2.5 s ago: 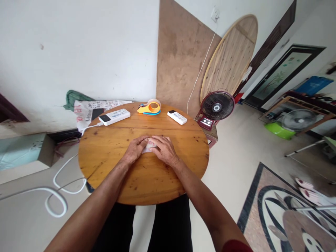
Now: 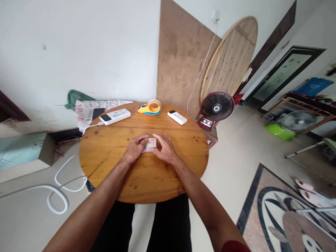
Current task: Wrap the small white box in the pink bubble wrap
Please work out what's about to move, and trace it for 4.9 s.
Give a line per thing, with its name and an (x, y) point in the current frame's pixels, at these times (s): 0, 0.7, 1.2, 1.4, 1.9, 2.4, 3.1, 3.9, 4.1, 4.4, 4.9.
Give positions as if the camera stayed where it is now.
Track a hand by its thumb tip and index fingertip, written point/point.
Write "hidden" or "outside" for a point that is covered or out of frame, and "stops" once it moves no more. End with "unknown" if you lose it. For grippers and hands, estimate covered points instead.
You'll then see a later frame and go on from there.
small white box in pink bubble wrap: (151, 144) (150, 146) (154, 148) stops
left hand: (151, 139)/(151, 138) (152, 139)/(151, 139) (156, 143)/(155, 139) (158, 145)/(158, 140) (158, 144)/(158, 144) (156, 143)/(156, 145) (158, 144)/(157, 143) stops
right hand: (152, 149)/(152, 135) (153, 147)/(153, 135) (158, 139)/(155, 140) (159, 138)/(157, 139) (157, 140)/(154, 142) (158, 142)/(154, 143) (157, 144)/(154, 146) (162, 139)/(158, 141) (160, 141)/(157, 142) (158, 144)/(155, 146) (159, 144)/(155, 146)

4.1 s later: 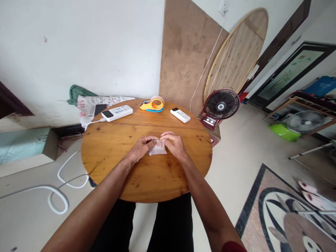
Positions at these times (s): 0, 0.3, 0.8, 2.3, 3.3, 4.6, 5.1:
left hand: (160, 142)/(161, 142) (160, 142)/(160, 142) (160, 142)/(161, 141) (159, 141)/(158, 138) (160, 142)/(158, 136) (161, 143)/(160, 134) (162, 143)/(163, 142)
right hand: (163, 139)/(160, 141) (161, 143)/(158, 145) (162, 143)/(158, 145) (166, 138)/(162, 140) (163, 139)/(162, 133) (162, 138)/(159, 138) (161, 141)/(157, 142)

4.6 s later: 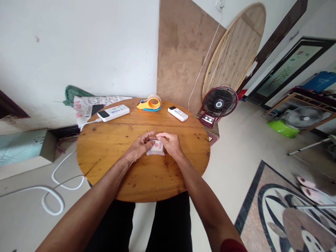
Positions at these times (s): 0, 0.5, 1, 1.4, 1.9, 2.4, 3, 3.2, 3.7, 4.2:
left hand: (157, 142)/(156, 133) (158, 142)/(159, 141) (158, 141)/(159, 141) (158, 142)/(159, 141) (157, 142)/(159, 142) (159, 143)/(158, 143) (159, 142)/(156, 139) stops

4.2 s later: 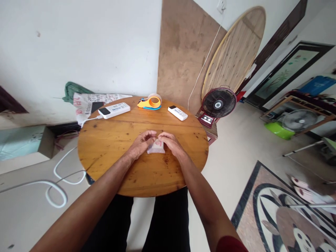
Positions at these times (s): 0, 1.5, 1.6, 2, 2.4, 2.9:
left hand: (158, 140)/(156, 135) (149, 134)/(148, 132) stops
right hand: (159, 138)/(158, 140) (168, 131)/(167, 133) stops

